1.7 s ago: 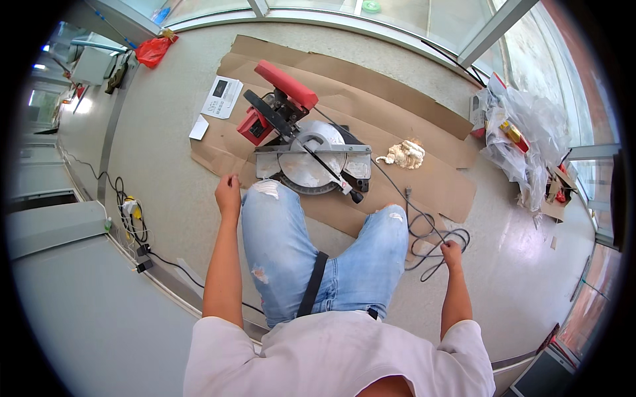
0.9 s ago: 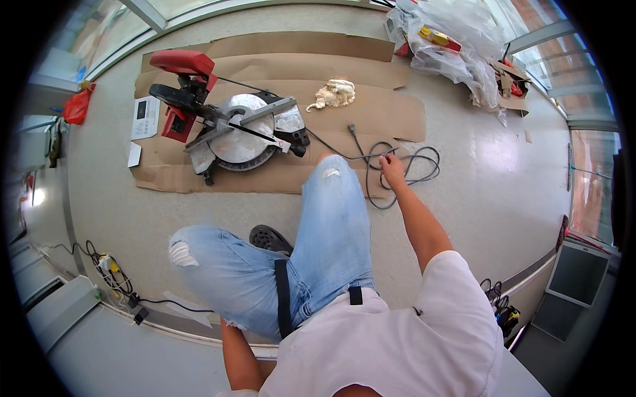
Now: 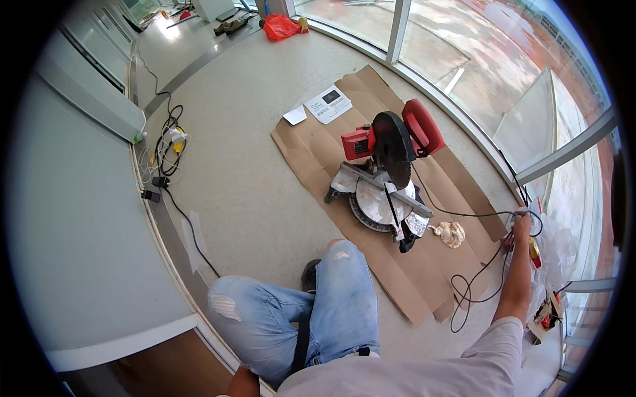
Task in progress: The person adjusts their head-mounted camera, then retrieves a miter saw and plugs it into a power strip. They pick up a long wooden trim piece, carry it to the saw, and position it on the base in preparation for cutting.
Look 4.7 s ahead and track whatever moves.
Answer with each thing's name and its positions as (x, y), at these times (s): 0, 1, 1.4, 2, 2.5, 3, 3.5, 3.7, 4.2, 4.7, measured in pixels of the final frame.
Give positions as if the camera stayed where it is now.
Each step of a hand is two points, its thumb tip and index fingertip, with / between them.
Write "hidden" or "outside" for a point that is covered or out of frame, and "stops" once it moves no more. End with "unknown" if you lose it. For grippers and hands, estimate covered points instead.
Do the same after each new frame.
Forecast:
grey saw power cord with plug: (497, 253) (313, 91) (330, 90) (320, 101) (314, 130) (308, 128) (301, 120) (253, 116) (208, 137) (200, 138)
left hand: (257, 358)/(258, 359) (273, 350)/(274, 351) (283, 349)/(284, 349) (278, 341)/(279, 340) (263, 330)/(265, 331) (201, 220)/(201, 222) (190, 174)/(191, 171) (194, 172)/(194, 168) (196, 173)/(193, 169) (198, 175)/(195, 170)
right hand: (518, 217)/(517, 213) (334, 83)/(342, 84) (360, 49)/(360, 44) (361, 64)/(346, 53) (342, 199)/(336, 192) (323, 151)/(323, 149) (283, 153)/(291, 151) (230, 117)/(234, 112) (182, 130)/(183, 130) (177, 135)/(180, 134)

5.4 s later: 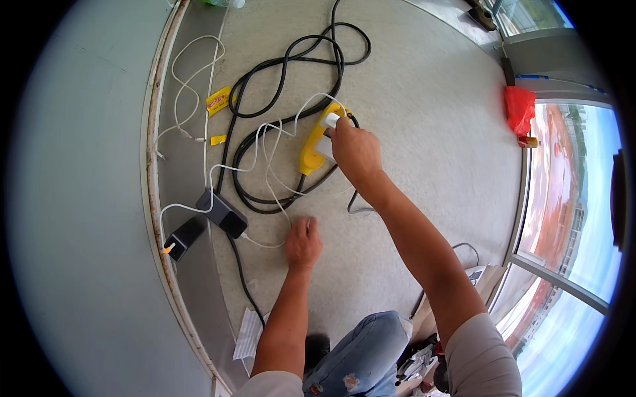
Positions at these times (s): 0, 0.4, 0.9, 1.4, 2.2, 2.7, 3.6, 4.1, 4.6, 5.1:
grey saw power cord with plug: (353, 203) (350, 202) (348, 208) (354, 207) (373, 219) (373, 219) (373, 219) (398, 235) (376, 202) (364, 192)
small white square charger: (332, 120) (332, 120) (332, 120) (332, 120) (334, 122) (332, 121) (258, 209) (263, 212) stops
right hand: (332, 133)/(342, 135) (326, 128)/(335, 126) (334, 131)/(343, 132) (342, 140)/(349, 135) (338, 128)/(343, 115) (334, 128)/(342, 115) (261, 212)/(265, 197) (355, 219)/(354, 207) (347, 121)/(349, 117) (337, 114)/(338, 117)

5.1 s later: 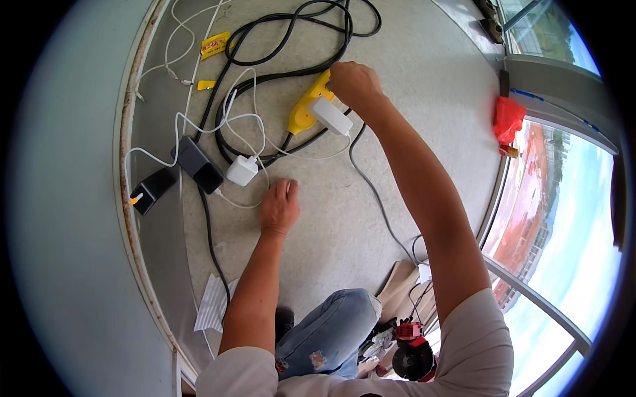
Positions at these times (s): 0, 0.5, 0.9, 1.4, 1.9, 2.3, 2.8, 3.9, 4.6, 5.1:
grey saw power cord with plug: (356, 164) (415, 228) (439, 359) (439, 359) (439, 359) (439, 359) (439, 359) hidden hidden hidden
left hand: (290, 191)/(293, 183) (278, 185)/(284, 173) (272, 166)/(274, 154) (296, 153)/(293, 146) (386, 276)/(382, 265) (374, 388)/(367, 386) outside outside outside unknown
right hand: (340, 80)/(340, 84) (324, 87)/(331, 83) (377, 294)/(375, 290) outside outside/(348, 396) outside outside outside unknown

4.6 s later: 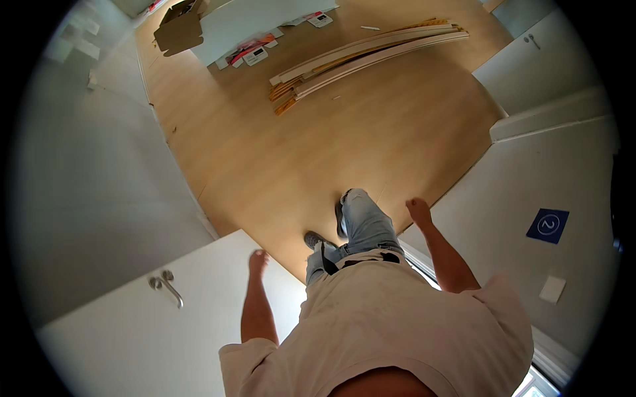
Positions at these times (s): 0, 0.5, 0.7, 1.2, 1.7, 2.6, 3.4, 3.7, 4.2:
bundle of long wooden trim pieces: (380, 59) (380, 59) (380, 59) (380, 59) (380, 59) (367, 72) (352, 80) (368, 69) (394, 39)
left hand: (265, 249)/(267, 251) (273, 181)/(275, 186) (274, 171)/(276, 174) (275, 86)/(275, 88) (301, 103)/(297, 97) (309, 109)/(304, 97) (312, 101)/(308, 89) (323, 98)/(318, 87) (346, 66)/(334, 59)
right hand: (407, 203)/(410, 207) (393, 140)/(392, 143) (381, 84)/(376, 85) (368, 107)/(369, 113) (340, 102)/(341, 104) (356, 91)/(355, 91) (358, 90)/(357, 89) (355, 95)/(356, 96) (365, 55)/(354, 62)

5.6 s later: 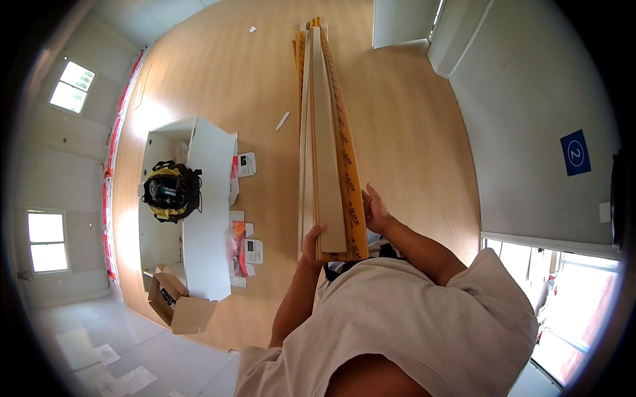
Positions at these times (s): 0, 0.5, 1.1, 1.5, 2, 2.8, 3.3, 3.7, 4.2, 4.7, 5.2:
bundle of long wooden trim pieces: (334, 159) (345, 154) (347, 148) (348, 144) (365, 146) (348, 122) (384, 113) (388, 121) (381, 146) (389, 238) (420, 273)
left hand: (322, 223)/(335, 217) (334, 218)/(345, 214) (346, 223)/(355, 221) (348, 226)/(353, 226) (351, 226)/(360, 222) (390, 236)/(359, 226) (423, 230)/(423, 226) (429, 216)/(422, 209) (407, 227)/(428, 207) (370, 224)/(391, 220) (406, 262)/(421, 254)
right hand: (366, 188)/(353, 193) (377, 183)/(356, 189) (364, 184)/(355, 196) (355, 197)/(358, 197) (372, 198)/(372, 203) (365, 205)/(371, 214) (419, 208)/(420, 207) (451, 259)/(456, 251) (434, 290)/(445, 285) (391, 338)/(410, 329) (442, 359)/(446, 354)

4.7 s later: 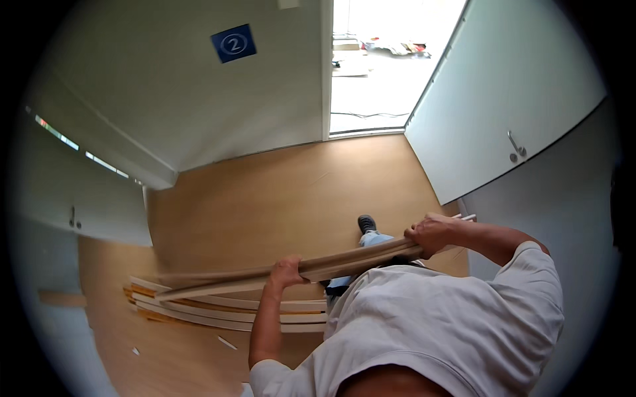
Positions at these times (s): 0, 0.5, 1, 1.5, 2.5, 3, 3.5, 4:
bundle of long wooden trim pieces: (318, 268) (369, 213) (418, 136) (393, 81) (388, 71) (380, 76) (384, 50) (383, 36)
left hand: (308, 282)/(304, 260) (346, 244)/(338, 226) (373, 177)/(369, 169) (386, 94)/(380, 95) (415, 10)/(401, 11) (366, 67)/(368, 82) (371, 71)/(374, 81) (371, 60)/(375, 71)
right hand: (423, 256)/(414, 235) (449, 182)/(443, 178) (459, 102)/(461, 96) (405, 81)/(402, 84) (412, 4)/(405, 2) outside outside outside

